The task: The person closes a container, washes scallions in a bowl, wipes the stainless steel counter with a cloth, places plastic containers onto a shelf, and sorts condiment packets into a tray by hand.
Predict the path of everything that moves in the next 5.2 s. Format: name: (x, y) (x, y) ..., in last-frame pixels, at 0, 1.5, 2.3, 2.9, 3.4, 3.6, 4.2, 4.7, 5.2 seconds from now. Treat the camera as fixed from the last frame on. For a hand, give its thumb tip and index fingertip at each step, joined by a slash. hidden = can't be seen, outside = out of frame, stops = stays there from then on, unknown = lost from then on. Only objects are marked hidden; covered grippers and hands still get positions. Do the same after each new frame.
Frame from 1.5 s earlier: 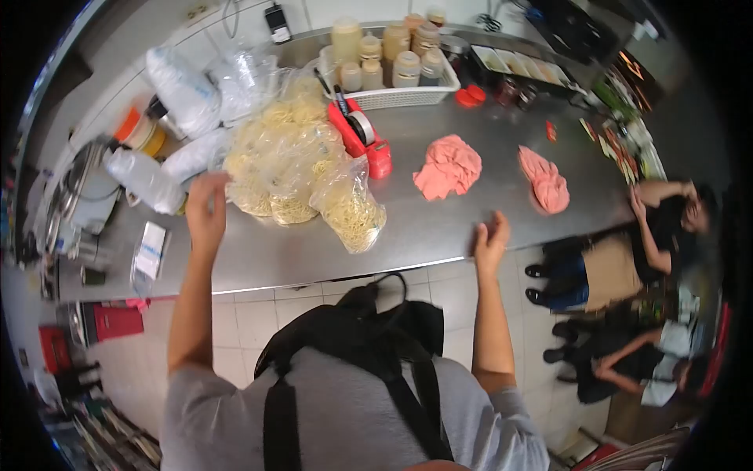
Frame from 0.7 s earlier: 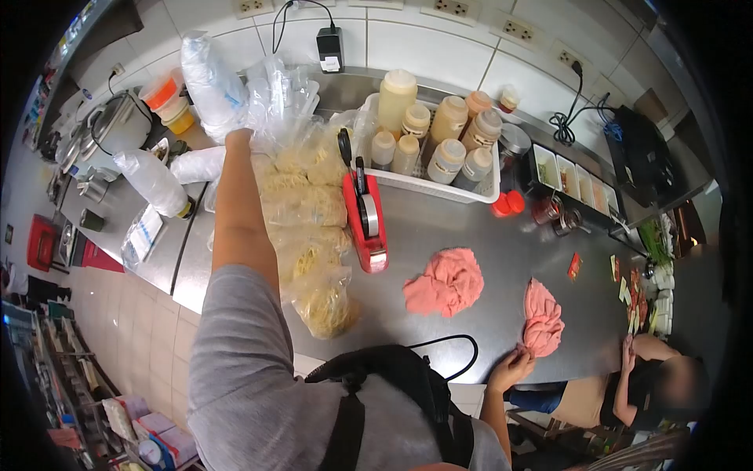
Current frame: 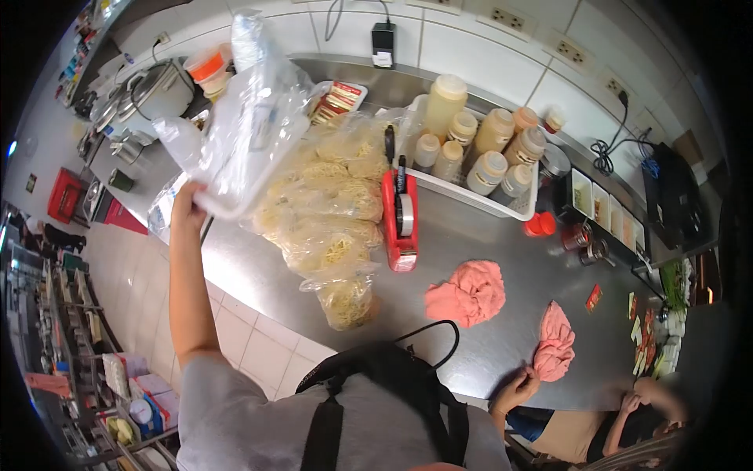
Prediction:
white tray of clear plastic bags: (247, 141) (213, 230) (219, 232) (219, 232) (219, 232) (219, 232) hidden hidden hidden
white basket of condiment packets: (338, 104) (328, 125) (605, 351) (600, 362) (608, 352) stops
pink cloth: (554, 344) (554, 344) (554, 344) (548, 348) (596, 357) stops
large bunch of red and yellow condiment packets: (644, 339) (644, 339) (644, 339) (644, 339) (644, 339) (639, 329) (633, 331) (626, 331) (633, 337)
left hand: (201, 184)/(198, 178) (214, 284)/(220, 275) (498, 332)/(503, 323) (544, 355)/(551, 349) (611, 328)/(618, 322) (646, 341)/(652, 335) (650, 332)/(648, 320) (634, 341)/(641, 334) (642, 343)/(652, 326)
right hand: (524, 373)/(526, 370) (362, 129)/(359, 125) (618, 371)/(622, 362) (604, 360)/(621, 344) (656, 354)/(661, 349) (649, 348)/(651, 350) (638, 351)/(650, 345) (632, 349)/(642, 334) (642, 354)/(647, 346)

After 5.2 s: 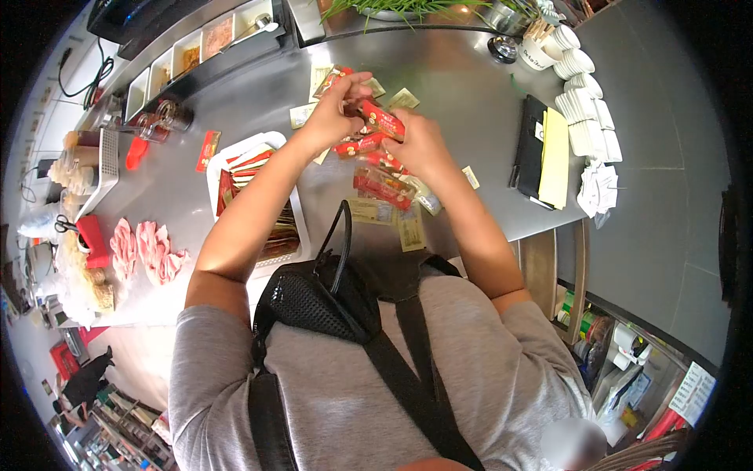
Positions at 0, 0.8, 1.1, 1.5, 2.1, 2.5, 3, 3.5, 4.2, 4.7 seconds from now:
large bunch of red and yellow condiment packets: (374, 122) (391, 106) (388, 108) (382, 110) (377, 120) (376, 104) (355, 109) (349, 126) (357, 131) (361, 148)
left hand: (364, 125)/(370, 80) (358, 97)/(363, 74) (355, 81)/(363, 73) (389, 102)/(384, 92) (360, 102)/(360, 94) (378, 109)/(370, 92) (348, 107)/(345, 87) (350, 129)/(349, 108) (353, 131)/(354, 117) (362, 126)/(362, 118)
right hand: (383, 143)/(389, 122) (408, 117)/(418, 97) (411, 113)/(417, 95) (388, 121)/(397, 101) (426, 99)/(419, 94) (406, 88)/(418, 80) (381, 117)/(384, 102) (421, 110)/(416, 100) (406, 102)/(389, 92) (365, 150)/(375, 114)

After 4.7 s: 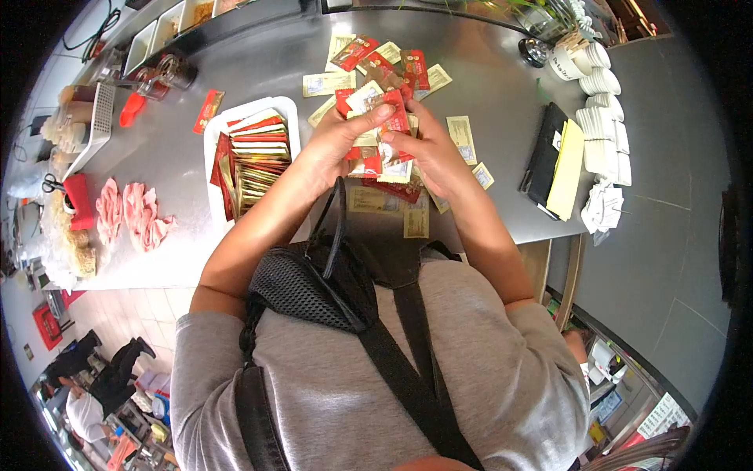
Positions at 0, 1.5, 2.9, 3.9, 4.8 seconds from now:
large bunch of red and yellow condiment packets: (376, 127) (427, 106) (207, 192) (166, 234) (178, 233)
left hand: (388, 106)/(386, 96) (418, 94)/(426, 80) (197, 161)/(197, 137) (166, 236)/(149, 220) (167, 234)/(164, 223)
right hand: (386, 132)/(399, 94) (432, 125)/(444, 93) (206, 197)/(212, 172) (189, 236)/(170, 222) (201, 239)/(183, 231)

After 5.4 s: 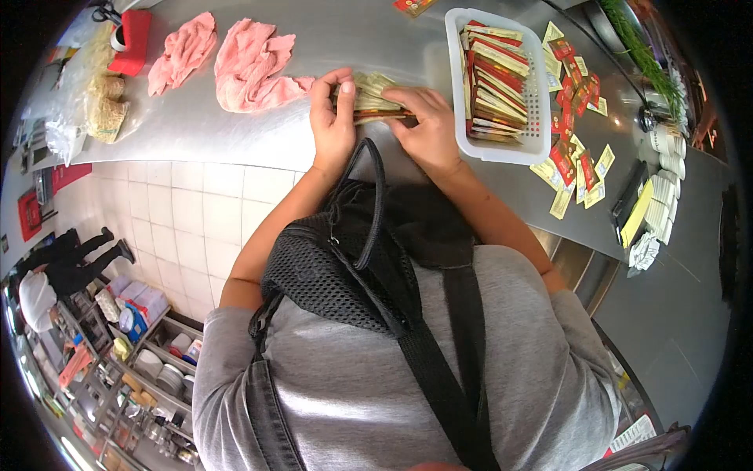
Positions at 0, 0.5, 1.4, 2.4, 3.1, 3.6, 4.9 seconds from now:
white basket of condiment packets: (498, 87) (498, 87) (498, 87) (502, 89) (514, 81) stops
large bunch of red and yellow condiment packets: (375, 99) (380, 88) (383, 95) (377, 76) (528, 86) (510, 126) (498, 120)
left hand: (349, 83)/(348, 72) (346, 59)/(364, 62) (378, 114)/(387, 72) (368, 88)/(379, 65) (546, 102)/(541, 77) (504, 136)/(513, 117) (498, 111)/(512, 104)
right hand: (389, 119)/(387, 92) (381, 105)/(385, 71) (403, 112)/(397, 74) (503, 162)/(507, 144) (506, 113)/(489, 118) (570, 113)/(559, 107) (513, 146)/(514, 138)

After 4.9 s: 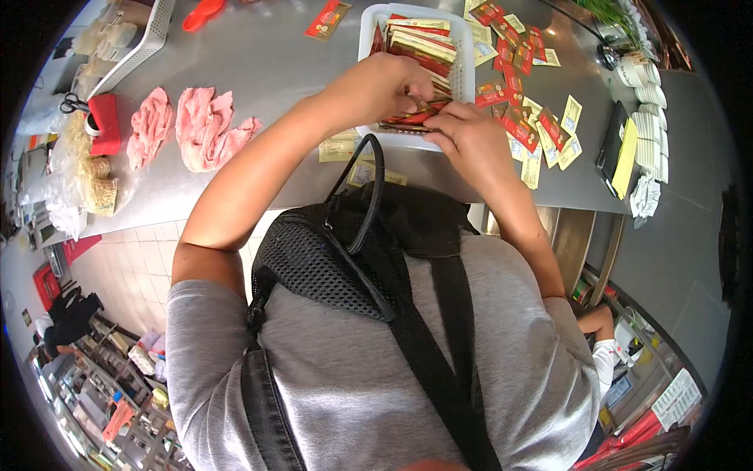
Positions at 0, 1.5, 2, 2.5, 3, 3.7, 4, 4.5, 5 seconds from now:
large bunch of red and yellow condiment packets: (414, 113) (411, 95) (411, 95) hidden hidden hidden hidden hidden hidden
single red condiment packet: (327, 20) (326, 14) (319, 38) hidden hidden hidden hidden hidden hidden
few yellow condiment packets: (341, 146) (340, 21) (319, 25) (413, 84) (427, 104) (435, 113) (432, 111) (433, 107) hidden
left hand: (411, 104)/(423, 92) (332, 30)/(322, 11) (322, 40)/(312, 17) (399, 91)/(411, 63) (395, 104)/(419, 87) (404, 119)/(429, 107) (404, 119)/(415, 110) (403, 112)/(409, 110) (412, 62)/(427, 47)
right hand: (436, 133)/(435, 124) (387, 184)/(383, 173) (432, 120)/(420, 107) (431, 118)/(429, 116) (425, 147)/(436, 132) (461, 118)/(456, 107) (449, 117)/(448, 117) (452, 112)/(451, 113) (443, 116)/(443, 116)

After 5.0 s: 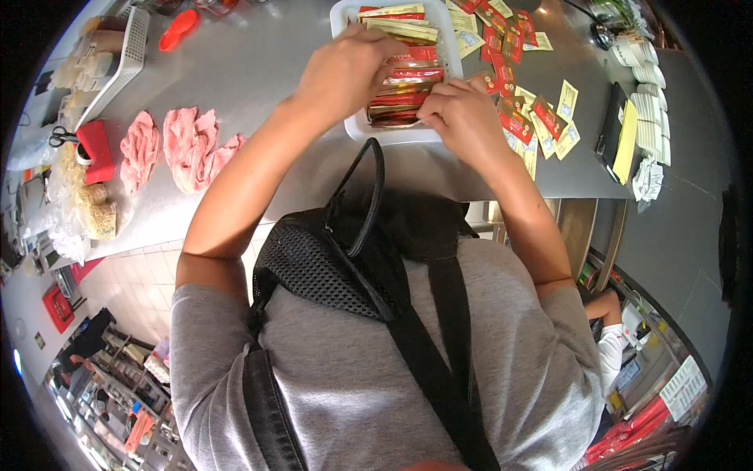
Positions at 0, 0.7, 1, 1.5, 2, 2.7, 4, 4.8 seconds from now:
small bunch of red and yellow condiment packets: (547, 119) (547, 119) (547, 119) (549, 117) (558, 114) (596, 131) (584, 110) (569, 129)
small bunch of red and yellow condiment packets: (515, 125) (515, 125) (515, 125) (515, 125) (515, 125) (522, 109) (547, 107) (493, 73)
left hand: (389, 66)/(403, 47) (392, 106)/(410, 97) (392, 86)/(406, 68) (361, 99)/(373, 82) (458, 99)/(481, 94) (510, 117)/(519, 99) (541, 125)/(541, 92) (509, 44)/(498, 44)
right hand: (428, 118)/(428, 118) (414, 146)/(424, 101) (396, 116)/(413, 72) (543, 133)/(556, 99) (548, 121)/(552, 104) (588, 140)/(589, 121) (577, 119)/(578, 99) (586, 86)/(568, 77)

